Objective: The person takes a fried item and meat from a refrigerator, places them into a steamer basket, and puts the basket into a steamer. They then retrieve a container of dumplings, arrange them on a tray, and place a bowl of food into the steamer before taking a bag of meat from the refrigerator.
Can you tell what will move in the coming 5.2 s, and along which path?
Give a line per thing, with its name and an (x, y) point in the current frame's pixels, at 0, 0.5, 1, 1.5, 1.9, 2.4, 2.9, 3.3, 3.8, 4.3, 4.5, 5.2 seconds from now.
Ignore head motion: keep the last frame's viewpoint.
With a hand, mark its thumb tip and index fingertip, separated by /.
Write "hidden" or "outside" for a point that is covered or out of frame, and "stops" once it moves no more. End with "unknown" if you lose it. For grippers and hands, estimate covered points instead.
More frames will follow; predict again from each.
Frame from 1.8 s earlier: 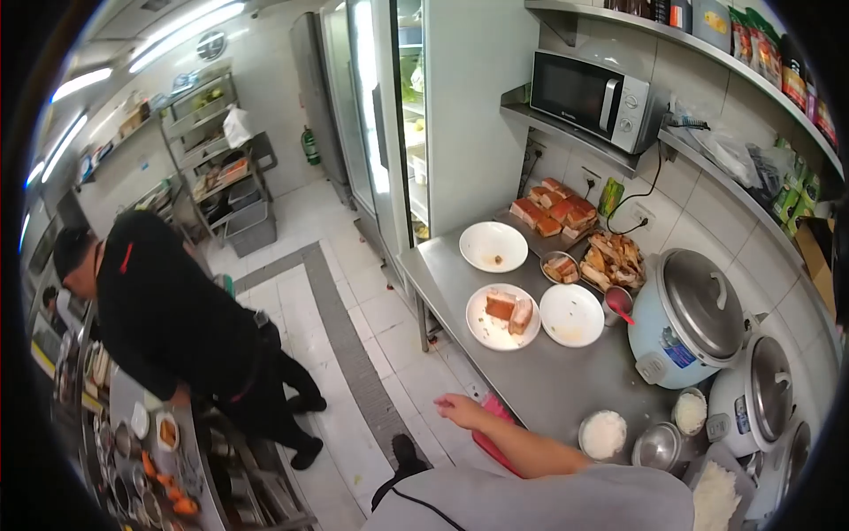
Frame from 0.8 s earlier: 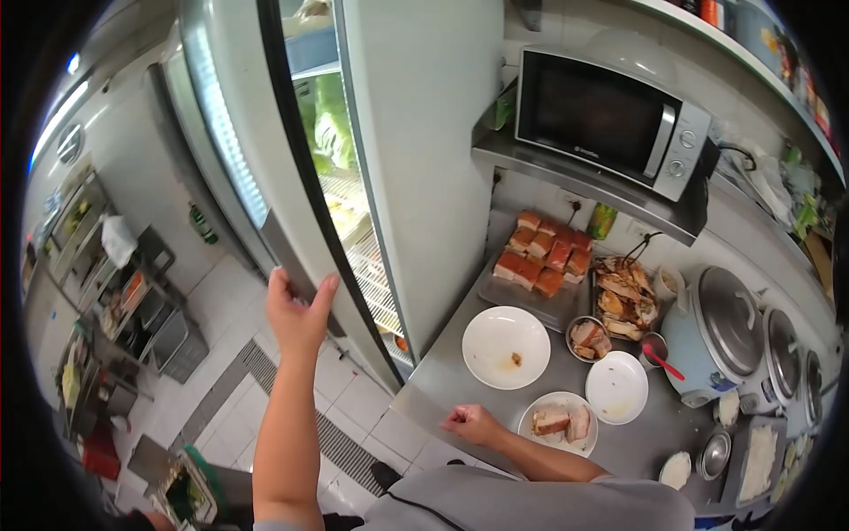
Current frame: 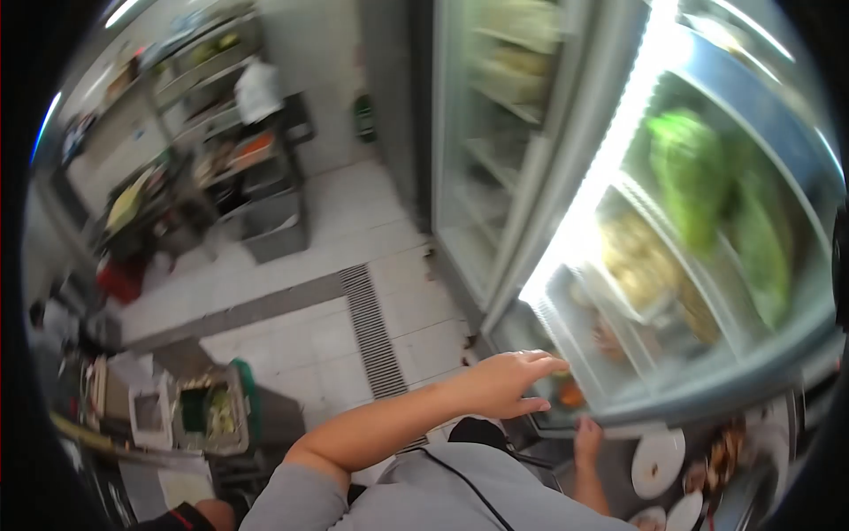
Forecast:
steel refrigerator door: (379, 86) (379, 86) (379, 86) (379, 86) (379, 86) (381, 49) (320, 58) (333, 38) stops
left hand: (544, 402)/(563, 361) (312, 384)/(301, 383) (294, 337)/(288, 346) (307, 120)/(305, 118) (359, 46)/(359, 44) (364, 33)/(356, 38) (290, 56)/(294, 52) (293, 49)/(290, 47) (360, 101)/(363, 98) (357, 130)/(360, 130) (357, 131)/(359, 130) (352, 147)/(353, 148)
right hand: (581, 415)/(578, 421) (495, 384)/(499, 385) (408, 198)/(417, 198) (408, 143)/(424, 149) (406, 145)/(417, 152) (363, 185)/(373, 188) (368, 157)/(377, 165) (365, 127)/(373, 132) (368, 124)/(374, 124) (372, 121)/(378, 119) (371, 109)/(375, 105) (370, 114)/(374, 110)

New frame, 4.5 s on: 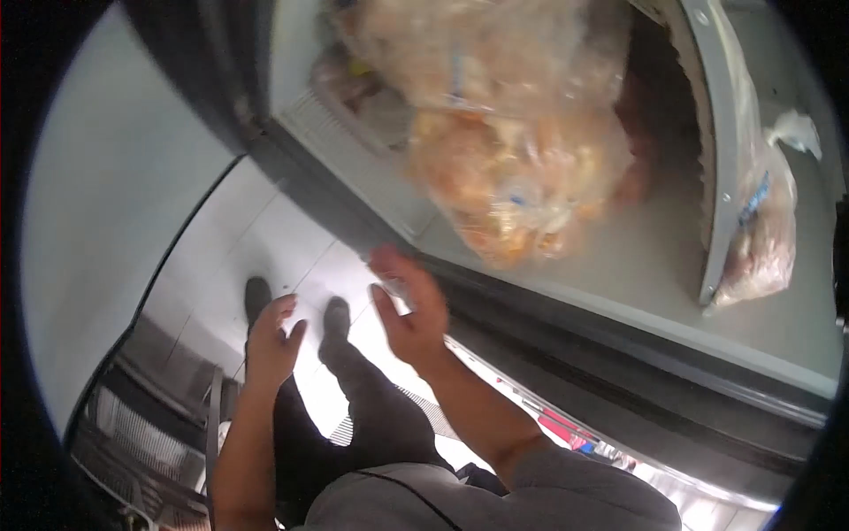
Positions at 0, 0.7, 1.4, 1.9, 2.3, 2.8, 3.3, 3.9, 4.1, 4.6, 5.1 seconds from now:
large clear bag of raw chicken: (484, 50) (484, 50) (474, 19) (567, 47) hidden hidden hidden hidden hidden hidden hidden
small clear bag of mixed food: (380, 19) (380, 19) (380, 19) (380, 19) outside (384, 321) (679, 141) (672, 78) (668, 74) (710, 74) (692, 65)
yellow food in a green-labelled packet: hidden hidden hidden hidden hidden outside hidden (814, 147) (806, 130) hidden hidden
left hand: (303, 321)/(291, 296) (303, 342)/(292, 327) (406, 196)/(360, 104) (511, 32)/outside (437, 5)/outside outside/(286, 359) unknown
right hand: (375, 287)/(385, 248) (330, 252)/(337, 217) outside (598, 41)/(641, 33) outside (729, 393)/(606, 177) unknown

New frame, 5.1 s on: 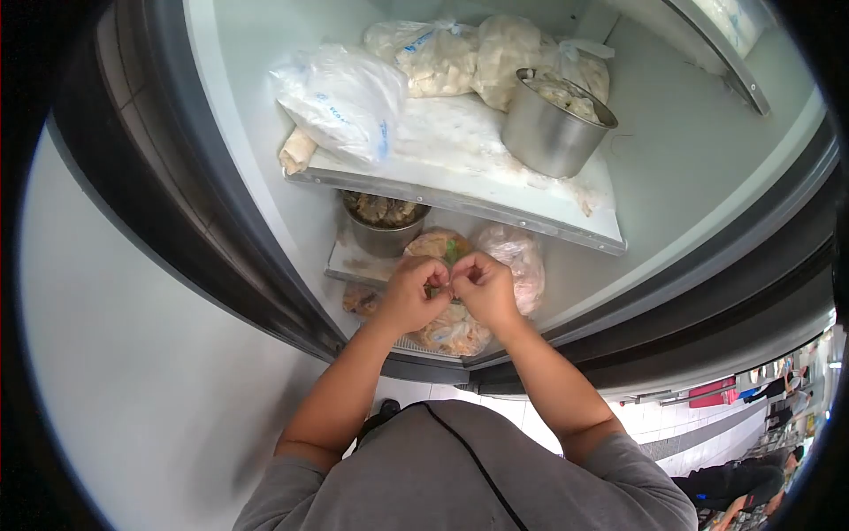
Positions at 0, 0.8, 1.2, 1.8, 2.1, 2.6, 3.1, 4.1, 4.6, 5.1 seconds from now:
small clear bag of mixed food: (436, 256) (442, 253) (440, 252) (443, 256) (457, 261) (451, 247) (478, 255) (455, 265) (486, 278) (478, 295)
yellow food in a green-labelled packet: (454, 247) hidden hidden hidden hidden hidden hidden (468, 263) (538, 255) (551, 253)
left hand: (448, 287)/(442, 277) (451, 285)/(450, 275) (449, 277)/(447, 271) (444, 277)/(439, 270) (455, 259)/(451, 244) (423, 227)/(421, 231) (454, 247)/(447, 235) (423, 242)/(425, 219) (475, 303)/(467, 237) (436, 317)/(439, 296)
right hand: (454, 276)/(454, 272) (456, 270)/(459, 263) (460, 272)/(460, 263) (478, 251)/(472, 241) (498, 231)/(491, 219) (480, 218)/(479, 207) (494, 263)/(502, 241) (465, 282)/(457, 262) (510, 268)/(521, 261) (545, 239)/(540, 244)

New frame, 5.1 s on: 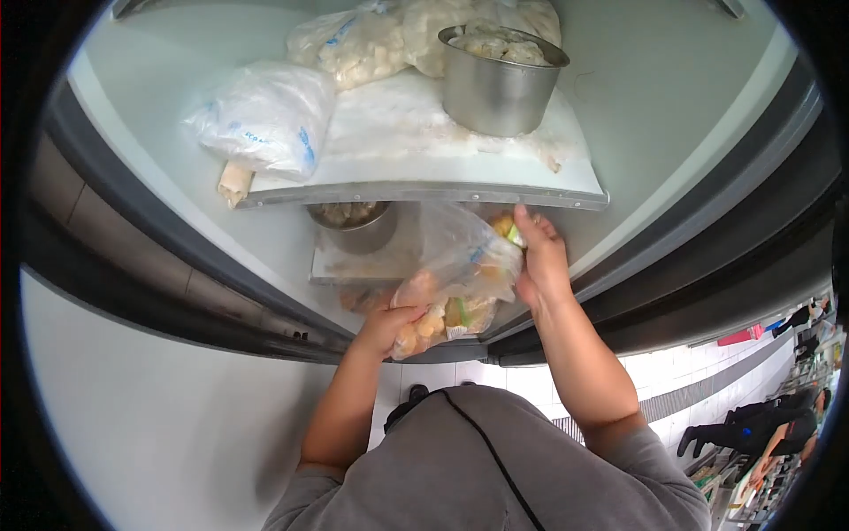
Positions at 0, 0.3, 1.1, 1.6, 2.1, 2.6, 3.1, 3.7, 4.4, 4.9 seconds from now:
small clear bag of mixed food: (454, 281) (438, 272) (429, 310) (440, 285) (422, 241) (417, 238) (417, 238) (422, 250) (440, 242) (425, 232)
piece of raw chicken: (418, 325) (409, 326) (405, 352) (404, 319) (407, 251) (394, 251) (396, 246) (412, 252) (518, 223) (423, 292)
left hand: (420, 308)/(422, 285) (400, 315)/(420, 294) (385, 335)/(415, 322) (380, 286)/(398, 281) (395, 222)/(398, 220) (386, 265)/(382, 240) (373, 256)/(372, 250) (361, 256)/(365, 245) (444, 272)/(433, 238) (410, 292)/(412, 258)
right hand: (517, 207)/(515, 212) (510, 187)/(522, 177) (453, 320)/(451, 294) (478, 247)/(478, 215) (443, 248)/(440, 231) (438, 239)/(428, 222) (432, 242)/(425, 217) (450, 238)/(447, 222) (555, 208)/(548, 200) (472, 312)/(471, 288)

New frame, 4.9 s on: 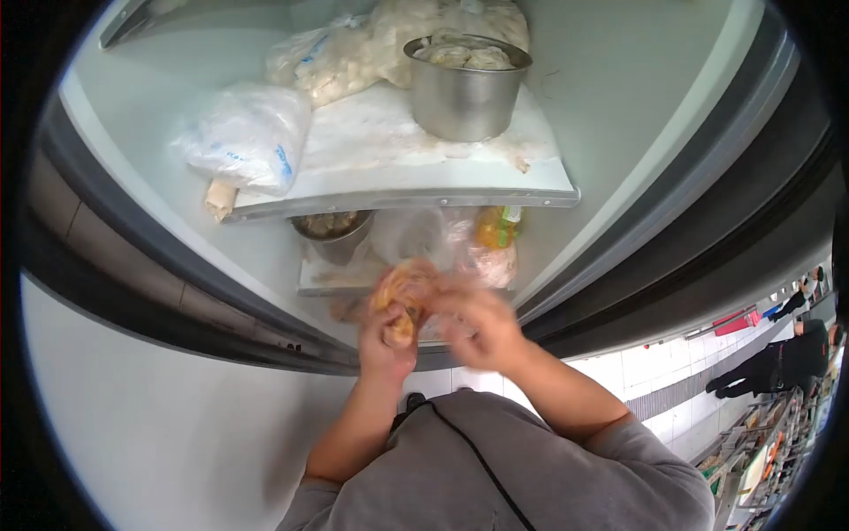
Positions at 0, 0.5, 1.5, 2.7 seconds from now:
small clear bag of mixed food: (414, 239) (414, 239) (404, 288) hidden
yellow food in a green-labelled packet: (496, 227) (470, 243) hidden hidden
piece of raw chicken: (403, 297) (373, 293) (386, 374) (365, 337)
left hand: (389, 298)/(392, 266) (353, 289)/(362, 269) (374, 371)/(379, 357) (359, 322)/(365, 321)
right hand: (451, 314)/(447, 291) (480, 255)/(479, 246) (369, 267)/(369, 264) (329, 305)/(325, 286)

